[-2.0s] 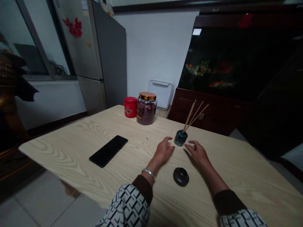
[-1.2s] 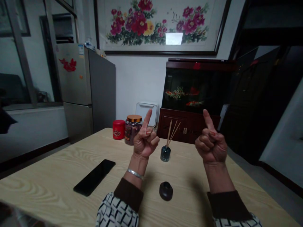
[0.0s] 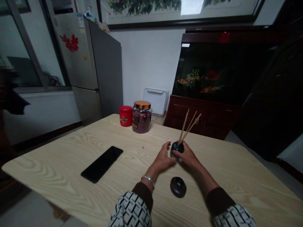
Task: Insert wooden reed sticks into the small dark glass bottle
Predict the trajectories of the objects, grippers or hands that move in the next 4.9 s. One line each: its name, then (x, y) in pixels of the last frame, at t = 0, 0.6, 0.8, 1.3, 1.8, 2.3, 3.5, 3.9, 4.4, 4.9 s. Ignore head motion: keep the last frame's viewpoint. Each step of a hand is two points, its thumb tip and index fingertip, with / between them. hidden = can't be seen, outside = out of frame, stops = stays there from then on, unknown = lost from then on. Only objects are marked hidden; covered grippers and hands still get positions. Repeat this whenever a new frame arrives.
small dark glass bottle: (177, 149) (177, 157) (178, 157) (177, 156) (176, 156) (176, 157) (176, 156) (176, 157) (175, 158) (179, 166)
round dark brown lid: (178, 187) (178, 187) (178, 187) (179, 186) (185, 141) (179, 146) (177, 148) (178, 149) (178, 149) (182, 151)
bunch of wooden reed sticks: (187, 127) (207, 136) (204, 162) (201, 169) stops
left hand: (178, 160)/(172, 142) (184, 167)/(179, 150) (184, 167)/(179, 151) (182, 166)/(178, 150) (182, 167)/(178, 152) (182, 167)/(178, 151) (182, 167)/(178, 151) (182, 167)/(178, 151) (182, 168)/(176, 148) unknown
right hand: (174, 150)/(176, 143) (207, 141)/(210, 146) (206, 162)/(209, 166) (180, 192)/(180, 177) (184, 144)/(185, 136) (180, 151)/(177, 139) (180, 154)/(176, 137) (178, 154)/(173, 144) (179, 154)/(177, 144) (209, 152)/(209, 171)

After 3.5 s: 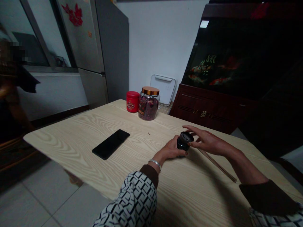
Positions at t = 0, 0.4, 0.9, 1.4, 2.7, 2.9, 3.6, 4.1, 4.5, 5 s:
small dark glass bottle: (183, 144) (183, 145) (182, 146) (188, 153) (187, 150) (186, 145) (184, 146) (183, 145) (184, 146) (185, 148)
round dark brown lid: (187, 137) (187, 137) (188, 138) (193, 139) (189, 137) (186, 136) (188, 138) (187, 137) (189, 138) (209, 143)
right hand: (188, 142)/(185, 126) (185, 143)/(181, 133) (187, 142)/(186, 133) (223, 142)/(219, 161) (188, 135)/(192, 135) (179, 137)/(188, 136) (186, 149)/(176, 129) (183, 144)/(183, 132) (193, 145)/(182, 136) (205, 145)/(208, 138)

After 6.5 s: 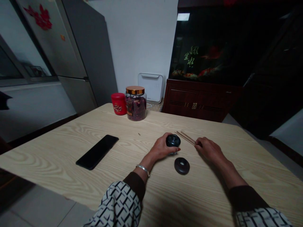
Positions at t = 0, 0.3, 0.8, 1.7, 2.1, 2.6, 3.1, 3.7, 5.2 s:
wooden reed stick: hidden hidden (194, 144) (201, 110) (185, 118) (181, 118) stops
wooden reed stick: hidden hidden hidden hidden hidden hidden (198, 141) (204, 110) (186, 115)
right hand: (197, 145)/(197, 146) (197, 144)/(198, 145) (196, 144)/(198, 147) (197, 112)/(200, 113) (181, 122)/(183, 124) (196, 143)/(195, 144) (197, 138)/(197, 140) (196, 116)/(199, 115) (193, 145)/(193, 146)

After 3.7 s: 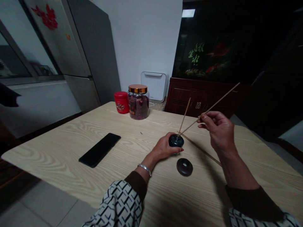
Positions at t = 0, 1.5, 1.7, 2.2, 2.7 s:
wooden reed stick: (209, 110) (191, 115) stops
wooden reed stick: hidden (196, 145) (200, 146) (218, 111) (189, 118)
right hand: (201, 115)/(204, 115) (197, 146)/(197, 147) (198, 142)/(200, 144) (216, 110)/(219, 112) (185, 124)/(187, 126)

